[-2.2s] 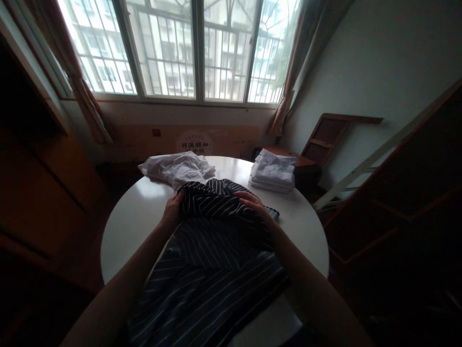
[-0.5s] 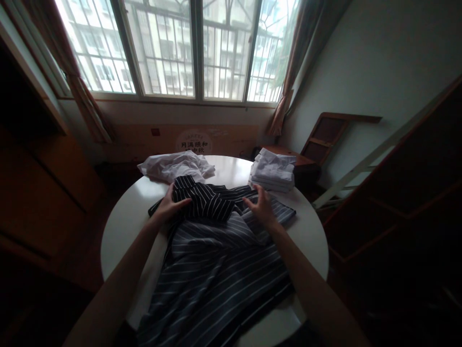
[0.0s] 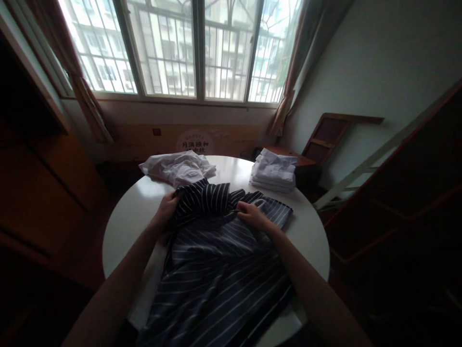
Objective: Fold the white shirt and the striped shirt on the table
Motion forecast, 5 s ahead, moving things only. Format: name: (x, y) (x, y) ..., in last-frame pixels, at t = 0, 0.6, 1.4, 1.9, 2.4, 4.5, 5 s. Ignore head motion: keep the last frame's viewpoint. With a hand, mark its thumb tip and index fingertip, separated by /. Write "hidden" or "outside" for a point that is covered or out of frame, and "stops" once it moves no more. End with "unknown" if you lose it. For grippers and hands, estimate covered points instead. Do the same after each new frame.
black shirt with white stripes: (217, 256) (219, 258) (217, 256) (219, 258) (221, 278) (226, 271) (222, 272)
left hand: (184, 194)/(184, 196) (203, 214)/(198, 210) (179, 190)/(180, 195) (193, 233)/(198, 222) (197, 213)/(200, 211) (198, 223)/(202, 217) unknown
right hand: (239, 215)/(238, 215) (244, 205)/(246, 208) (234, 210)/(235, 200) (239, 213)/(237, 209) (246, 287)/(245, 278) (260, 219)/(259, 216) (254, 210)/(245, 215)

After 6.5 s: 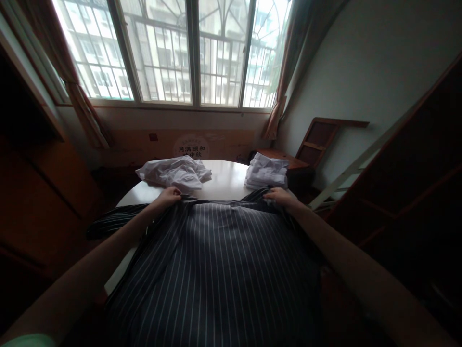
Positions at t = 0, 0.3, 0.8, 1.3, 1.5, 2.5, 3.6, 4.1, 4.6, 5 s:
left hand: (183, 197)/(183, 196) (203, 236)/(209, 232) (175, 228)/(175, 225) (198, 200)/(195, 198) (209, 208)/(198, 208) (207, 207)/(210, 205) (215, 204)/(214, 204) (212, 205)/(214, 204) (210, 205)/(211, 202) (209, 206)/(211, 200)
right hand: (262, 188)/(261, 188) (237, 237)/(231, 228) (248, 230)/(247, 227) (233, 210)/(232, 200) (232, 211)/(241, 206) (213, 209)/(217, 207) (217, 201)/(217, 201) (217, 204)/(215, 202) stops

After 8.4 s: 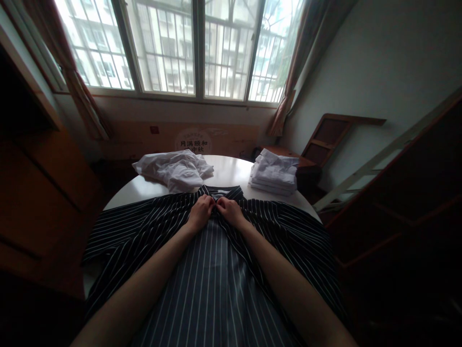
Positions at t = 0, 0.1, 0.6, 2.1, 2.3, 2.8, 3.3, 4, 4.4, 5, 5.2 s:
left hand: (213, 204)/(214, 206) (214, 204)/(214, 205) (215, 206)/(214, 204) (206, 200)/(211, 196) (205, 206)/(216, 194) (210, 204)/(216, 197) (214, 206)/(217, 202) (212, 207)/(216, 203) (213, 208)/(216, 204) (210, 204)/(210, 201) (209, 202)/(209, 200)
right hand: (217, 206)/(216, 206) (218, 205)/(216, 205) (219, 205)/(218, 205) (222, 201)/(219, 196) (222, 203)/(218, 195) (219, 206)/(220, 203) (219, 204)/(220, 203) (219, 203)/(221, 205) (220, 203)/(221, 205) (219, 201)/(221, 203) (220, 199)/(222, 201)

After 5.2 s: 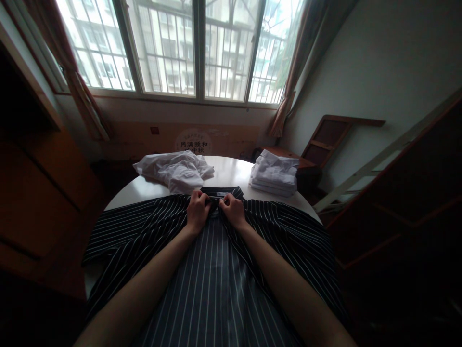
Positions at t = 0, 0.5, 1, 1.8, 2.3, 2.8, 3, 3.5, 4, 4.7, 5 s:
left hand: (210, 203)/(209, 200) (209, 203)/(209, 200) (215, 206)/(211, 196) (157, 251)/(157, 246) (144, 303)/(154, 289) outside (227, 245)/(234, 240) (222, 208)/(225, 202) (256, 272)/(257, 263) (297, 313)/(295, 312) (275, 294)/(284, 293)
right hand: (221, 199)/(222, 202) (216, 202)/(217, 201) (216, 203)/(217, 203) (224, 190)/(226, 190) (225, 190)/(225, 192) (226, 191)/(226, 191) (225, 191)/(225, 191) (220, 206)/(221, 192) (231, 209)/(227, 201) stops

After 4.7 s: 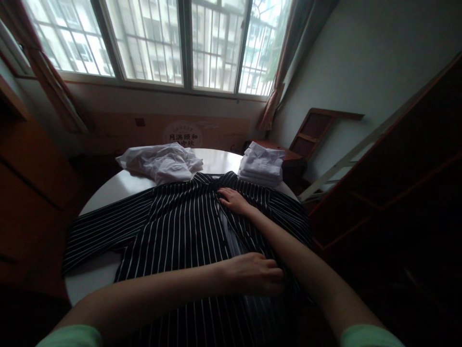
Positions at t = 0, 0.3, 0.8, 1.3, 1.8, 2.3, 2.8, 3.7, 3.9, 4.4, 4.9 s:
black shirt with white stripes: (204, 254) (204, 253) (205, 253) (203, 253) (203, 245) (206, 239) stops
left hand: (277, 288)/(275, 287) (256, 272)/(264, 271) (214, 264)/(221, 259) (168, 206)/(165, 196) (167, 191)/(167, 184) (185, 179)/(183, 174) (184, 183)/(183, 177) (207, 196)/(206, 196) stops
right hand: (220, 200)/(216, 193) (220, 200)/(217, 192) (220, 200)/(217, 192) (219, 199)/(217, 191) (212, 190)/(210, 185) (211, 189)/(211, 188) (214, 191)/(211, 190) (213, 194)/(214, 193) stops

